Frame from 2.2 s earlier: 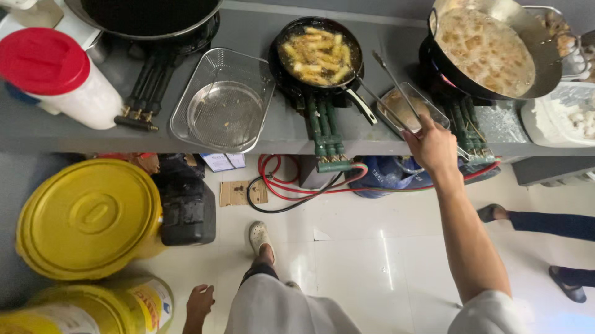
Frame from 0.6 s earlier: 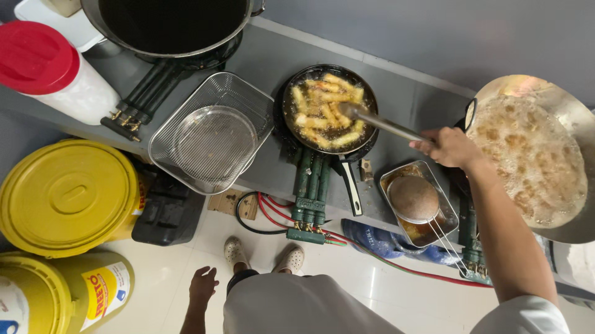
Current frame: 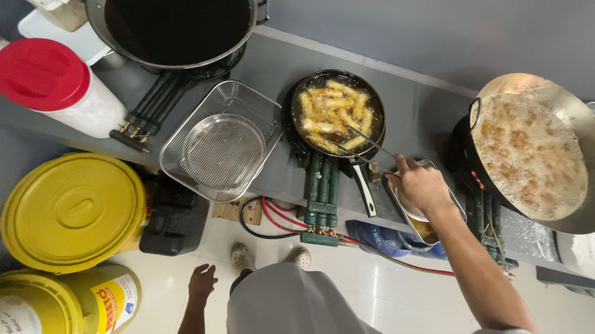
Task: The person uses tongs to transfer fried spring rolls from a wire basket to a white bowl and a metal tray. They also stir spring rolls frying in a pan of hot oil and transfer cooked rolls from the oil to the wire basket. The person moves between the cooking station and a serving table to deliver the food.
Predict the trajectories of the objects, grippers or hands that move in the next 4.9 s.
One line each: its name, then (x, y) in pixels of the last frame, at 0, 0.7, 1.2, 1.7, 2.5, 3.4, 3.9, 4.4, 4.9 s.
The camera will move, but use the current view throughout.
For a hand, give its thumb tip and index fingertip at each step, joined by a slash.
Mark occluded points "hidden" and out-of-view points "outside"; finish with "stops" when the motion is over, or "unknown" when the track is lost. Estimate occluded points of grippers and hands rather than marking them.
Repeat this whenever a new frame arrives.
metal tongs: (368, 148) (358, 130) (358, 115) (352, 112) (346, 130) (408, 141) (410, 146) (420, 133) (409, 134)
left hand: (215, 263)/(209, 263) (212, 269)/(206, 268) (206, 267)/(200, 266) (212, 271)/(206, 271) (215, 268)/(209, 267) (220, 260)/(214, 258) (224, 248)/(218, 246) (228, 256)/(223, 255) (231, 250)/(225, 249)
right hand: (388, 178)/(399, 156) (382, 152)/(385, 166) (380, 125)/(381, 140) (375, 136)/(382, 138) (367, 157)/(378, 136) (416, 165)/(434, 168) (432, 154)/(442, 176) (439, 153)/(446, 169) (427, 158)/(440, 164)

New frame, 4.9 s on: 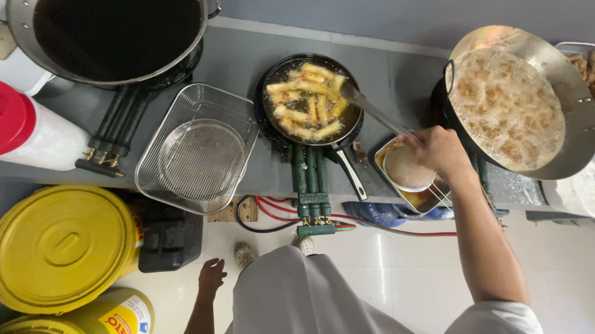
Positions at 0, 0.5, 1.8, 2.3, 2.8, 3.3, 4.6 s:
metal tongs: (378, 114) (376, 106) (385, 146) (373, 120) (362, 125) (392, 121) (382, 125)
left hand: (225, 258)/(220, 257) (225, 256)/(220, 254) (224, 253)/(218, 252) (220, 254)/(215, 254) (223, 251)/(220, 250) (224, 253)/(219, 252) (242, 265)/(235, 265)
right hand: (400, 137)/(414, 139) (396, 114)/(402, 131) (409, 171)/(414, 155) (398, 140)/(405, 135) (380, 146)/(386, 146) (429, 133)/(434, 135) (445, 117)/(414, 109)

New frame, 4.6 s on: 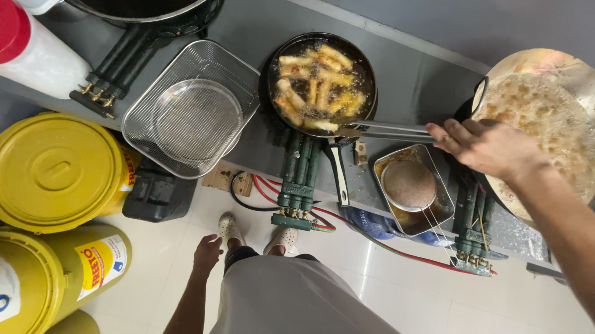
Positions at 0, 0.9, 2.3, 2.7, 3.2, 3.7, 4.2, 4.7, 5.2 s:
metal tongs: (390, 131) (388, 120) (382, 143) (375, 140) (351, 155) (199, 141) (195, 144) (212, 150) (212, 150)
left hand: (222, 237)/(216, 235) (227, 253)/(221, 252) (226, 251)/(219, 250) (223, 247)/(216, 244) (252, 211)/(247, 200) (181, 220)/(180, 212) (173, 200)/(173, 192) (212, 229)/(213, 222) (221, 243)/(216, 237)
right hand: (462, 138)/(430, 121) (439, 141)/(440, 111) (420, 165)/(425, 132) (399, 182)/(389, 192) (366, 208)/(349, 205) (238, 172)/(251, 148) (243, 177)/(257, 149) (257, 251)/(274, 235) outside

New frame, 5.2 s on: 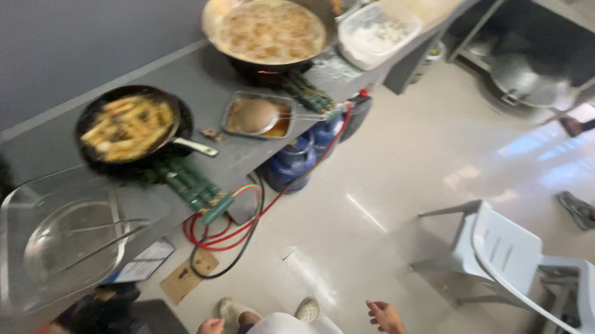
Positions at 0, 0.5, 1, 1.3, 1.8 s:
left hand: (237, 301)/(232, 305) (297, 265)/(291, 264) (338, 216)/(331, 214) (366, 209)/(359, 210) (383, 213)/(375, 211)
right hand: (362, 295)/(365, 302) (373, 306)/(410, 292) (429, 294)/(454, 295) (442, 284)/(443, 292) unknown

